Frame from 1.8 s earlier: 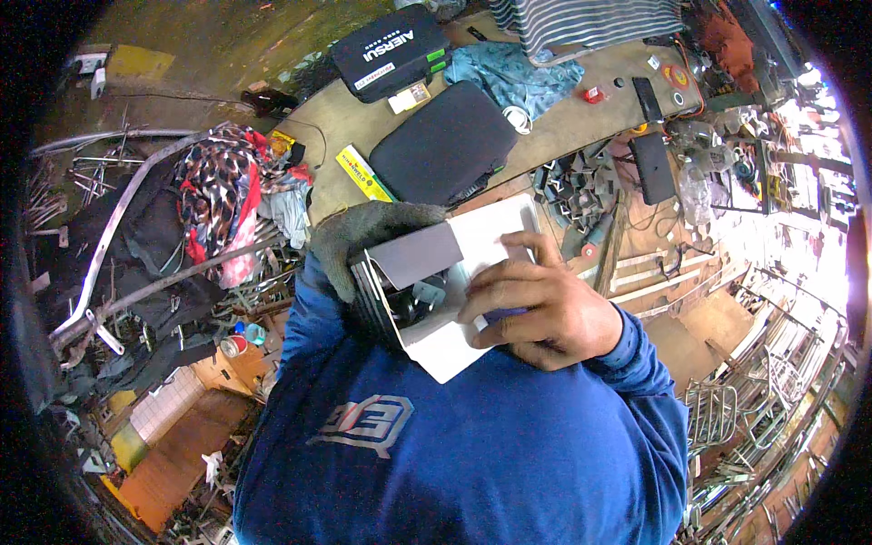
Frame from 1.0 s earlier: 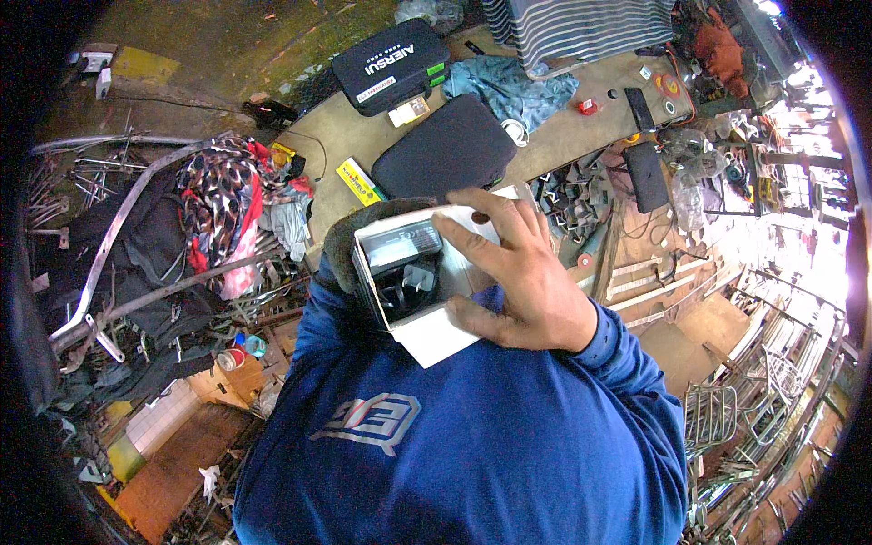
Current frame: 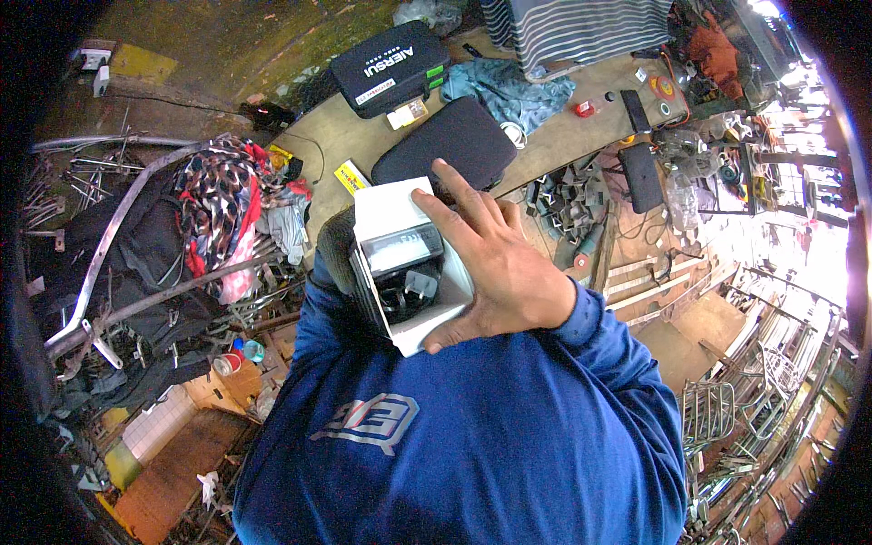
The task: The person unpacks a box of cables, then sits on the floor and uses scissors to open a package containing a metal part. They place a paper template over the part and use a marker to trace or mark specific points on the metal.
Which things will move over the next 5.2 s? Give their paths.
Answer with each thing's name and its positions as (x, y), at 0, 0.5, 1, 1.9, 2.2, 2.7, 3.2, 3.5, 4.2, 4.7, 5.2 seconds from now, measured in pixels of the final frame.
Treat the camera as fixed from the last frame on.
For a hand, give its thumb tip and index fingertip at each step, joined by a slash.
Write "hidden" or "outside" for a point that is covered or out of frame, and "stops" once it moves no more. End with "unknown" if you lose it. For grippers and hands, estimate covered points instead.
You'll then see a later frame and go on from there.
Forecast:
small black cardboard box with white interior: (406, 279) (401, 301) (435, 330) (472, 329) (460, 299) (421, 285) (409, 291) (405, 301) (401, 292) (398, 307) (412, 306)
white charger with coiled cable: (512, 134) (512, 134) (512, 134) (541, 123) (568, 96) (604, 126) (564, 190) (462, 297) (428, 314) (436, 328) (441, 337)
left hand: (372, 299)/(400, 215) (368, 297)/(373, 238) (433, 283)/(413, 261) (477, 279)/(453, 277) (456, 263)/(444, 239) (396, 256)/(438, 233) (383, 273)/(412, 242) (392, 270)/(421, 238) (399, 245)/(424, 224) (405, 305)/(439, 236) (392, 294)/(433, 230)
right hand: (440, 348)/(423, 191) (438, 352)/(421, 230) (534, 156)/(536, 151) (549, 127)/(540, 126) (585, 112)/(558, 91) (622, 156)/(573, 105) (574, 227)/(546, 149) (495, 314)/(447, 255) (485, 290)/(422, 285) (470, 331)/(431, 304) (469, 341)/(443, 310)

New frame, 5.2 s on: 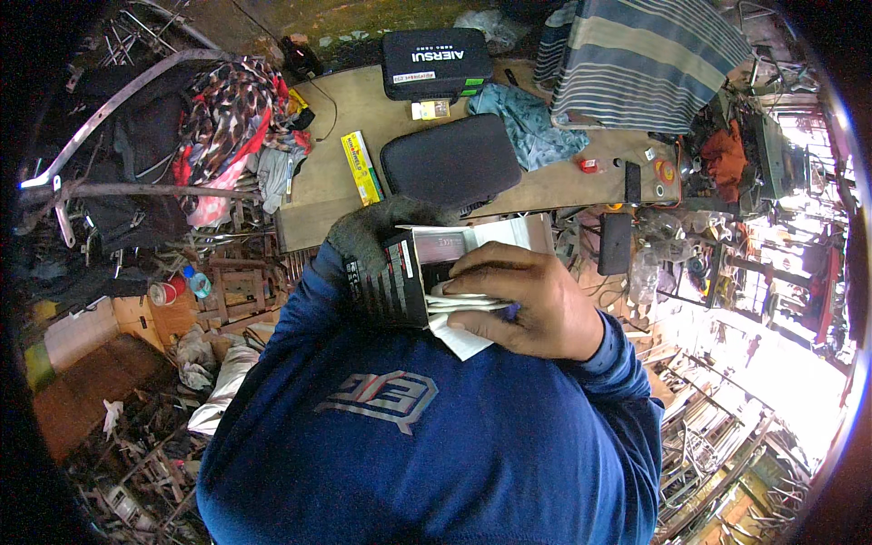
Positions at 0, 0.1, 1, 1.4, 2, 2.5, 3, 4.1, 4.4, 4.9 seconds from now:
small black cardboard box with white interior: (403, 279) (401, 279) (412, 278) (417, 281) (417, 284) (415, 277) (421, 282) (412, 286) stops
white charger with coiled cable: (463, 302) (460, 302) (470, 294) (472, 291) (470, 301) (467, 290) (461, 298) (439, 311) (453, 307) (444, 311)
left hand: (396, 259)/(442, 217) (405, 260)/(437, 216) (414, 262)/(459, 219) (437, 247)/(466, 221) (433, 271)/(461, 220) (377, 284)/(448, 215) (382, 298)/(434, 218) (377, 307)/(441, 219) (409, 270)/(438, 207) (424, 221)/(448, 192)
right hand: (464, 323)/(451, 285) (465, 316)/(452, 282) (461, 321)/(457, 284) (471, 299)/(477, 276) (460, 318)/(459, 296) (501, 309)/(479, 252) (499, 325)/(488, 252) (469, 319)/(449, 286) (494, 313)/(475, 287) (488, 318)/(470, 308)

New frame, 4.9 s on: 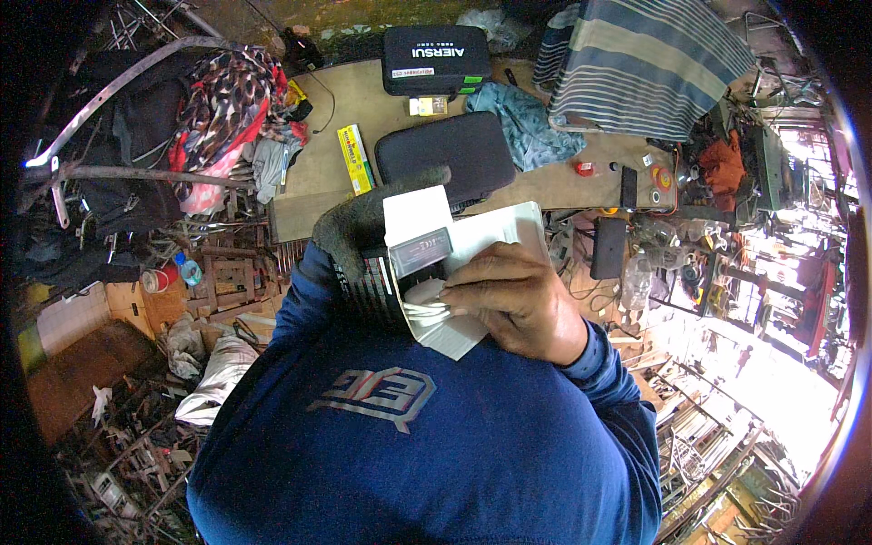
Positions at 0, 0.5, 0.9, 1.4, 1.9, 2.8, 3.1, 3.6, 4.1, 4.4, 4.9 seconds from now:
small black cardboard box with white interior: (398, 283) (398, 267) (425, 226) (433, 232) (439, 242) (444, 247) (445, 245) (441, 261) (452, 276) (437, 272) (429, 254)
white charger with coiled cable: (426, 304) (432, 286) (450, 187) (468, 215) (470, 230) (475, 230) (470, 225) (491, 259) (475, 301) (468, 280) (468, 249)
left hand: (410, 213)/(437, 186) (393, 224)/(412, 205) (431, 202)/(449, 177) (452, 197)/(468, 164) (455, 199)/(471, 158) (478, 205)/(484, 146) (490, 211)/(485, 148) (429, 263)/(463, 132) (431, 291)/(478, 146) (439, 270)/(483, 148) (432, 242)/(459, 198)
right hand: (472, 313)/(452, 302) (471, 283)/(467, 266) (517, 231)/(572, 149) (490, 215)/(512, 151) (526, 238)/(544, 151) (505, 231)/(526, 168) (503, 220)/(530, 156) (521, 274)/(523, 243) (512, 299)/(502, 274) (498, 292)/(494, 272) (499, 281)/(501, 237)

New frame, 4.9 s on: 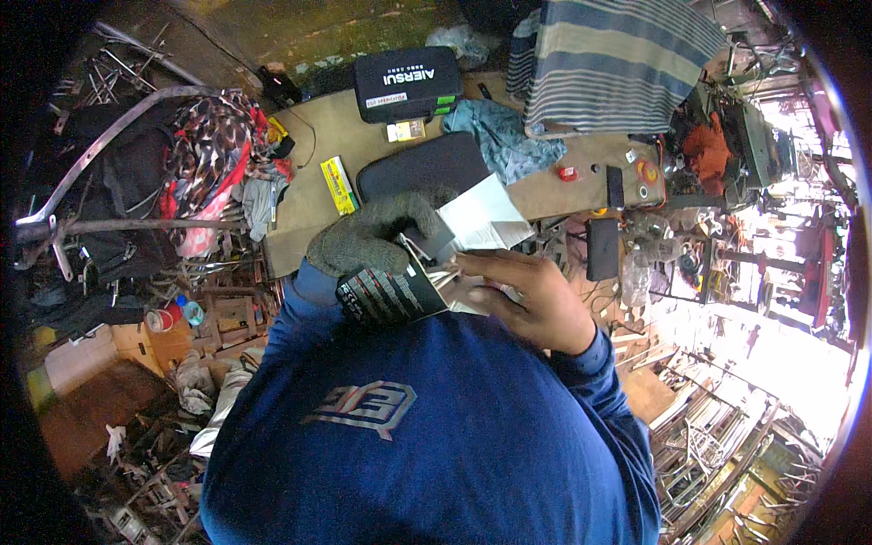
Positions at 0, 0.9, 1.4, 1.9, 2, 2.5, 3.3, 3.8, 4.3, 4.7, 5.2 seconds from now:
small black cardboard box with white interior: (405, 286) (427, 261) (433, 253) (425, 250) (425, 252) (461, 227) (500, 282) (495, 302) (509, 256) (495, 220) (456, 174)
plain black zippered hard case: (421, 169) (421, 169) (421, 169) (421, 169) (421, 169) (421, 169) (421, 169) (528, 207) (452, 180) (462, 171) (488, 176)
left hand: (405, 275)/(430, 229) (437, 203)/(449, 168) (449, 213)/(461, 167) (441, 208)/(454, 170) (438, 209)/(451, 176) (443, 189)/(450, 175) (430, 231)/(451, 195) (454, 227)/(460, 223) (430, 109)/(433, 102) (429, 115)/(438, 106) (442, 144)/(455, 131)
right hand: (474, 305)/(472, 263) (464, 223)/(465, 183) (490, 224)/(481, 189) (482, 217)/(475, 192) (474, 221)/(466, 198) (449, 248)/(492, 206) (476, 301)/(497, 283) (467, 314)/(492, 305) (476, 268)/(500, 252) (470, 229)/(483, 216) (436, 174)/(449, 175)

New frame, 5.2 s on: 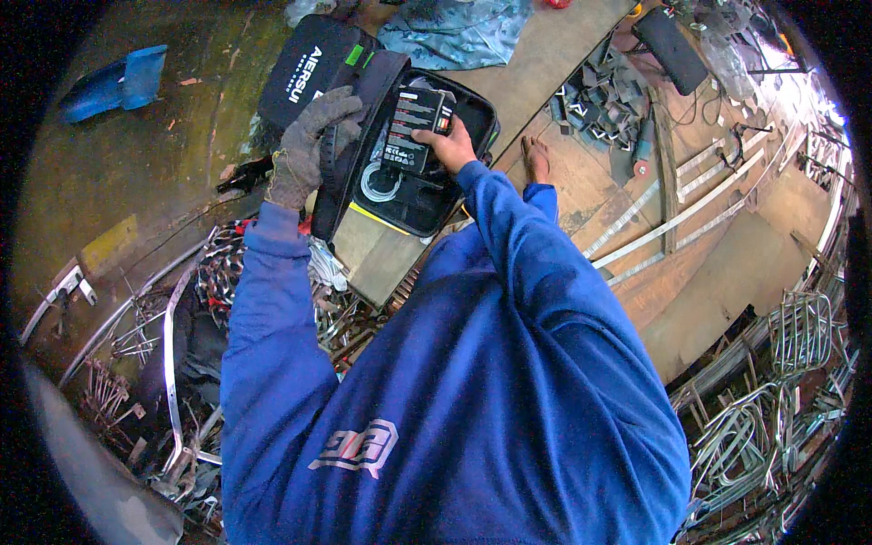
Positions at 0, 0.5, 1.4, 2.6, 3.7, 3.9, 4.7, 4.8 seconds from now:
plain black zippered hard case: (398, 150) (390, 147) (386, 139) (417, 153) (417, 173) (420, 168) (409, 148) (407, 147)
left hand: (356, 132)/(355, 105) (319, 109)/(321, 90) (297, 115)/(295, 95) (399, 212)/(370, 196) (395, 184)/(341, 173) (447, 169)/(376, 127) (432, 147)/(368, 118) (428, 144)/(366, 116)
right hand: (410, 134)/(429, 116) (427, 134)/(450, 112) (386, 216)/(399, 172) (483, 143)/(486, 134) (382, 100)/(402, 94) (393, 100)/(401, 98) (463, 167)/(461, 164) (462, 166)/(460, 162)

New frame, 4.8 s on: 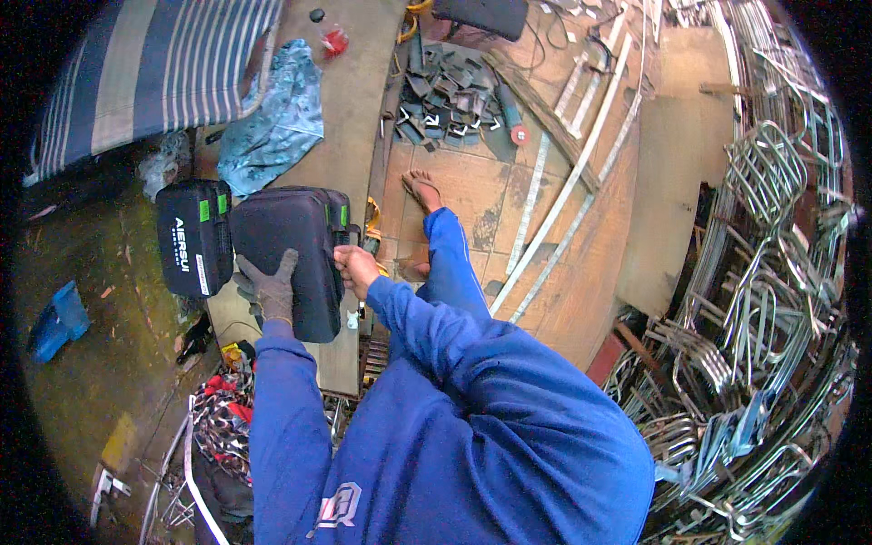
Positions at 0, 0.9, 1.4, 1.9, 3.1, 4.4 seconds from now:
plain black zippered hard case: (289, 259) (282, 260) (282, 259) (292, 262) outside outside
left hand: (293, 255)/(236, 259) (283, 251)/(228, 256) (279, 257)/(225, 254) (266, 271)/(243, 270) (336, 541)/(324, 537) outside
right hand: (335, 252)/(333, 249) (321, 245)/(321, 246) (316, 342)/(316, 341) (351, 293)/(355, 281) outside unknown

